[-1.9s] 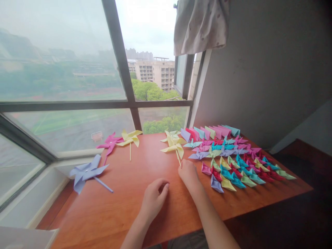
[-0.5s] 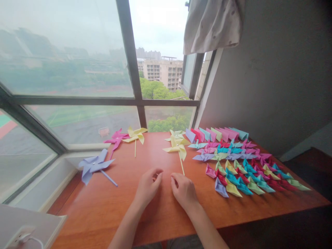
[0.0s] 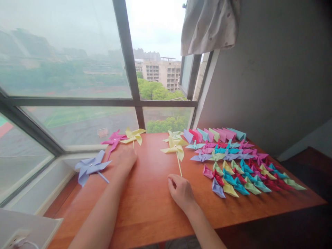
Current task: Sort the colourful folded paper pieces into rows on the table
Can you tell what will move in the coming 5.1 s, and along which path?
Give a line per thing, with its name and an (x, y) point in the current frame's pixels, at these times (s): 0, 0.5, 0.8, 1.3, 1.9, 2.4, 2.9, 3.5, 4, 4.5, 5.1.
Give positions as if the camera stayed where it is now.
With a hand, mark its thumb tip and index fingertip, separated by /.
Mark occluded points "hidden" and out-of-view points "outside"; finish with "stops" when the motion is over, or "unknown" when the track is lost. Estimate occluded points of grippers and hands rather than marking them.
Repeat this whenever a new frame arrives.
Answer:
yellow paper pinwheel: (133, 137) (140, 137) (144, 135) (161, 144) (175, 153) (178, 156) (180, 159) stops
lavender paper pinwheel: (92, 167) (92, 167) (92, 167) (92, 167) (92, 167) (92, 167) (92, 167) (92, 167) (93, 167) (96, 164) (105, 144)
left hand: (134, 152)/(134, 152) (138, 148)/(135, 146) (137, 153)/(136, 155) (165, 173)/(163, 173) (182, 186)/(178, 185) (183, 186)/(180, 184) (184, 187)/(183, 186) (153, 183)/(153, 182) (105, 176)/(100, 182) (97, 179)/(89, 185) (109, 166)/(107, 163)
right hand: (171, 180)/(167, 180) (173, 178)/(169, 178) (174, 178)/(169, 178) (174, 181)/(170, 181) (186, 198)/(181, 200) (186, 197)/(184, 202) (188, 195)/(187, 202) (189, 189)/(189, 195) (190, 185)/(190, 194) stops

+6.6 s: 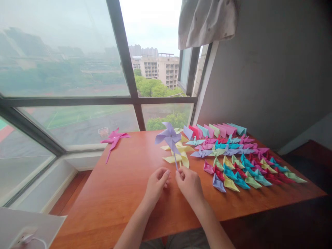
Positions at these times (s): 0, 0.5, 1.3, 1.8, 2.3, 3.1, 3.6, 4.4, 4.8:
pink paper pinwheel: (114, 138) (114, 138) (114, 138) (121, 142) (126, 143) (135, 144) (150, 136) (175, 144) (184, 134)
left hand: (171, 171)/(170, 176) (171, 173)/(170, 178) (128, 158)/(128, 156) (107, 167)/(106, 166) unknown
right hand: (178, 172)/(178, 177) (181, 153)/(181, 157) (190, 175)/(189, 181) (189, 177)/(188, 184) (188, 177)/(188, 184) (188, 177)/(188, 184) (181, 178)/(178, 182) (172, 172)/(172, 179) (184, 160)/(183, 165)

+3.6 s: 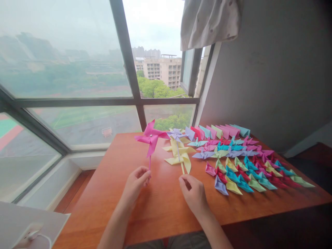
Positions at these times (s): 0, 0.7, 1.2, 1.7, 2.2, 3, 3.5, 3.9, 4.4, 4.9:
pink paper pinwheel: (151, 137) (176, 145) (186, 135) (176, 149) stops
left hand: (152, 172)/(150, 175) (176, 184)/(172, 192) (180, 188)/(179, 193) (179, 188)/(180, 194) (179, 188)/(180, 194) (181, 186)/(185, 183) (166, 188)/(172, 182) (164, 189)/(169, 186) stops
right hand: (182, 179)/(179, 183) (174, 174)/(173, 180) (186, 161)/(184, 166) (183, 168)/(183, 172) (185, 171)/(184, 177) (191, 180)/(189, 182) (171, 185)/(167, 186) (167, 188)/(162, 189) stops

